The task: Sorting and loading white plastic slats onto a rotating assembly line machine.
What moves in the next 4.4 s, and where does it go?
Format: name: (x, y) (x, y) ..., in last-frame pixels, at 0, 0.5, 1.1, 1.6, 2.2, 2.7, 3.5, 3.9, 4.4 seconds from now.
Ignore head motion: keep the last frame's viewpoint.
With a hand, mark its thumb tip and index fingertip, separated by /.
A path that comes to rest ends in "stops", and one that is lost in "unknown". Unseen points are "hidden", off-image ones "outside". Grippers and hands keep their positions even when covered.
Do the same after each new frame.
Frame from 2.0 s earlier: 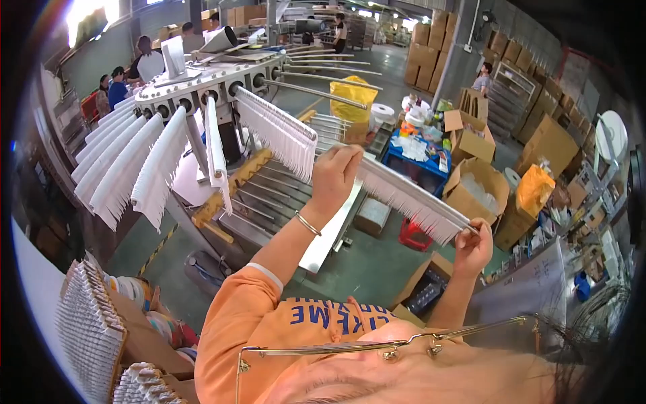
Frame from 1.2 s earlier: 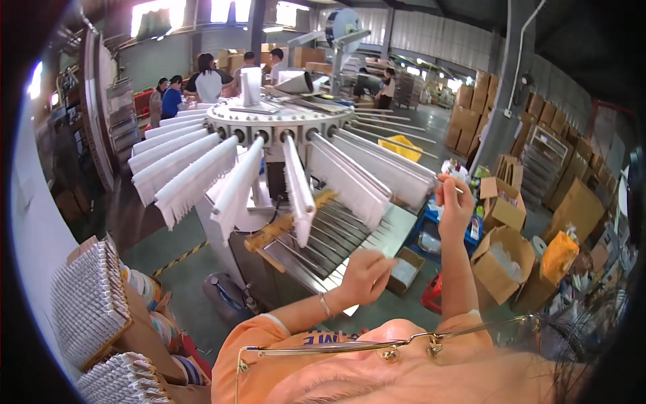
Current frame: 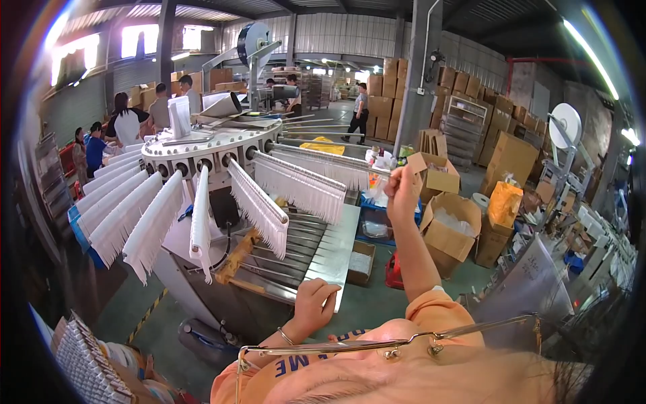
thin metal transfer rod: (348, 163) (428, 214) (354, 192) (357, 188) (356, 187) (366, 184) (390, 195) (393, 196) (399, 179)
bunch of white plastic slats: hidden hidden hidden hidden hidden (376, 189) (389, 201) (395, 201) (398, 188)
left hand: (334, 293)/(336, 289) (346, 273)/(347, 270) (290, 206)/(289, 205) (330, 206)/(326, 205) (305, 199)/(303, 197) (290, 198)/(293, 199) (373, 190)/(373, 181) (357, 195)/(359, 191) (361, 172)/(363, 168)
right hand: (410, 166)/(396, 180) (483, 226)/(472, 232) (385, 202)/(381, 198) (379, 193)/(376, 190) (378, 193)/(376, 190) (396, 191)/(393, 189) (414, 194)/(410, 192) (425, 192)/(422, 191) (441, 187)/(433, 186)

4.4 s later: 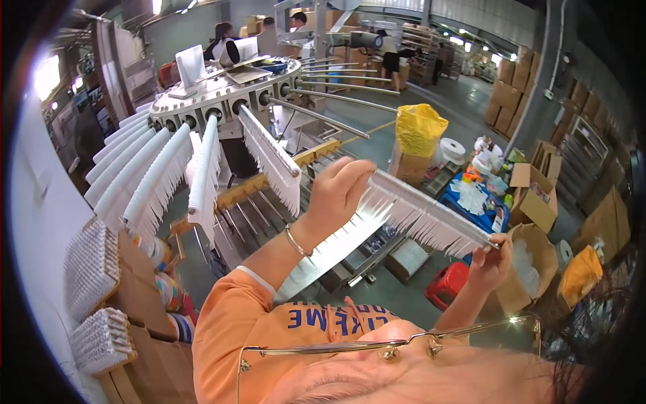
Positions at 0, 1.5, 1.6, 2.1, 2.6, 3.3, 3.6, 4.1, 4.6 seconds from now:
thin metal transfer rod: (434, 204) (334, 120) (332, 119) (337, 119) (338, 118) (339, 119) (338, 118) (348, 122) (462, 198)
bunch of white plastic slats: (424, 217) (315, 137) (312, 135) (314, 135) (316, 132) (317, 133) (315, 132) (326, 135) (320, 132)
left hand: (361, 170)/(369, 164) (256, 294)/(259, 292) (257, 292)/(260, 290) (258, 291)/(261, 288) (258, 290)/(261, 287) (257, 288)/(260, 285) (255, 289)/(258, 286) (254, 293)/(256, 290) (253, 296)/(256, 293)
right hand: (501, 246)/(494, 237) (421, 132)/(403, 147) (418, 133)/(400, 148) (426, 138)/(403, 153) (429, 140)/(407, 154) (428, 140)/(408, 151) (428, 140)/(408, 152) (431, 140)/(414, 152) (540, 251)/(520, 259)

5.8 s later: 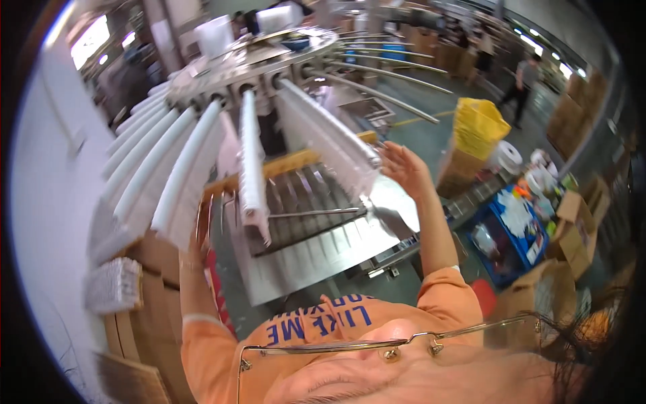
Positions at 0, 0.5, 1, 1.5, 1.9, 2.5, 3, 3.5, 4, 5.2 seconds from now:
empty wooden pin rack: (288, 182) (267, 262) (127, 340) (128, 358) (123, 358) stops
wooden pin rack with white slats: hidden (116, 275) (116, 275) (116, 275) (126, 295) (140, 319) (170, 329) (196, 321) (252, 255) (293, 199)
left hand: (201, 213)/(198, 203) (201, 317)/(200, 309) (174, 353)/(175, 352) (164, 358)/(163, 355) (164, 366)/(157, 362) (148, 338)/(149, 328) (193, 371)/(199, 369) (197, 383)/(205, 386) (150, 303)/(157, 296) (178, 221)/(184, 209)
right hand: (405, 151)/(391, 147) (337, 243)/(327, 219) (197, 336)/(193, 336) (166, 321)/(165, 321) (136, 294)/(130, 288) (149, 337)/(147, 331) (105, 301)/(100, 296) (128, 294)/(118, 279) (344, 231)/(360, 238) (407, 168)/(415, 179)

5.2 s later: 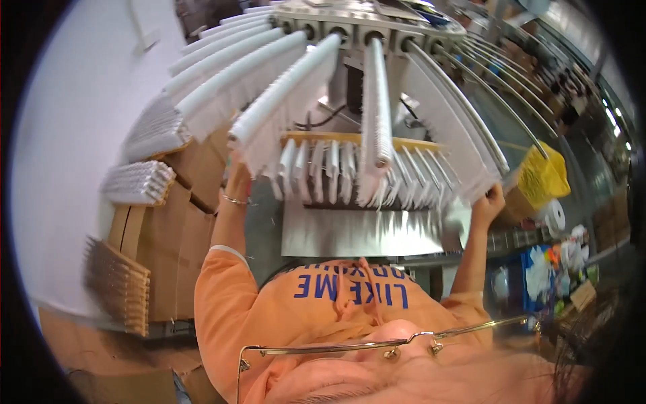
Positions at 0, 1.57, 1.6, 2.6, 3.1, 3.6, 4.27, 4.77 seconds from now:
wooden pin rack with white slats: (353, 164) (359, 145) (356, 146) (341, 152) (344, 153) (335, 152) (343, 155) (351, 154)
left hand: (229, 145)/(241, 135) (236, 124)/(242, 117) (235, 127)/(241, 120) (233, 133)/(243, 137) (241, 137)/(249, 138) (238, 147)/(243, 137) (226, 156)/(229, 148) (256, 158)/(255, 152)
right hand: (481, 179)/(484, 193) (448, 169)/(458, 183) (446, 169)/(457, 183) (468, 158)/(469, 155) (468, 157)/(470, 158) (465, 155)/(470, 162) (460, 158)/(467, 164) (467, 164)/(473, 173)

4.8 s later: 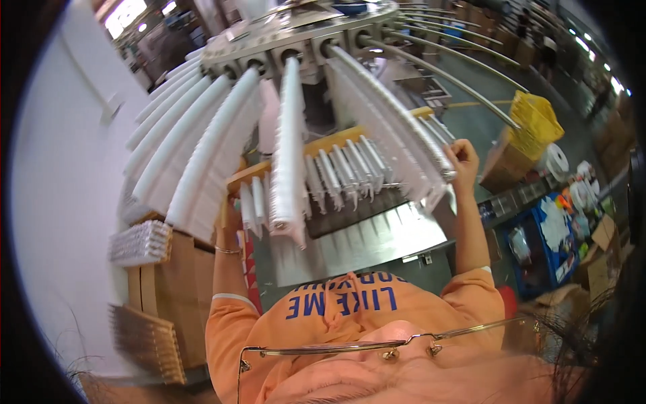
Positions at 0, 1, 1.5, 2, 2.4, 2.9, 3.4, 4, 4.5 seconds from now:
thin metal transfer rod: (381, 193) (369, 205) (359, 244) (311, 339) (271, 312) (226, 311) (248, 299) (265, 298) (279, 295)
wooden pin rack with white slats: (328, 167) (345, 158) (345, 158) (345, 158) (345, 158) (339, 160) stops
bunch of white plastic slats: hidden hidden hidden (234, 218) (234, 218) (234, 218) (279, 320) (320, 287) (320, 279)
left hand: (237, 196)/(235, 190) (316, 255)/(318, 233) (340, 260)/(349, 251) (300, 299)/(297, 297) (253, 277)/(242, 273) (258, 187)/(265, 179) (264, 197)/(270, 190) (281, 223)/(279, 202) (282, 234)/(283, 210)
right hand: (446, 146)/(455, 154) (406, 212)/(406, 209) (390, 251)/(393, 248) (342, 358)/(341, 343) (345, 378)/(333, 370) (280, 352)/(278, 338) (313, 361)/(306, 353) (326, 361)/(323, 354) (340, 351)/(338, 340)

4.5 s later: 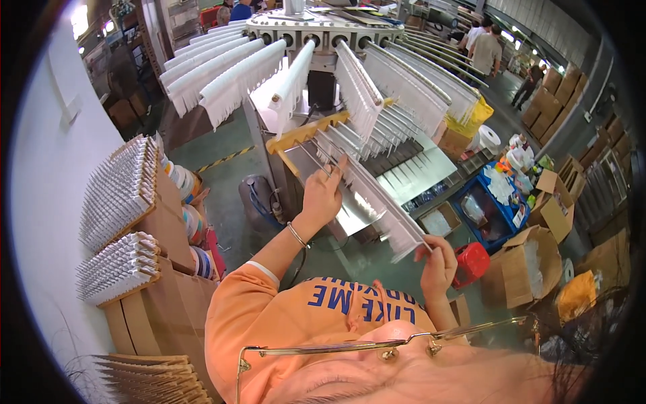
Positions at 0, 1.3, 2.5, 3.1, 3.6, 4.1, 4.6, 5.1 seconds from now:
thin metal transfer rod: (390, 204) (477, 212) (465, 73) (452, 69) (450, 68) (501, 109) (413, 191) (396, 198)
bunch of white plastic slats: (384, 210) (478, 219) (444, 72) (448, 74) (450, 73) (450, 72) (450, 72) hidden
left hand: (334, 186)/(344, 157) (437, 181)/(444, 174) (423, 187)/(431, 175) (366, 211)/(368, 207) (362, 210)/(363, 207) (342, 210)/(345, 207) (289, 171)/(292, 162) (316, 152)/(317, 146)
right hand: (435, 247)/(429, 239) (514, 237)/(514, 232) (490, 86)/(482, 85) (498, 90)/(486, 99) (502, 93)/(490, 98) (545, 139)/(536, 142) (473, 223)/(462, 218) (444, 249)/(440, 239)

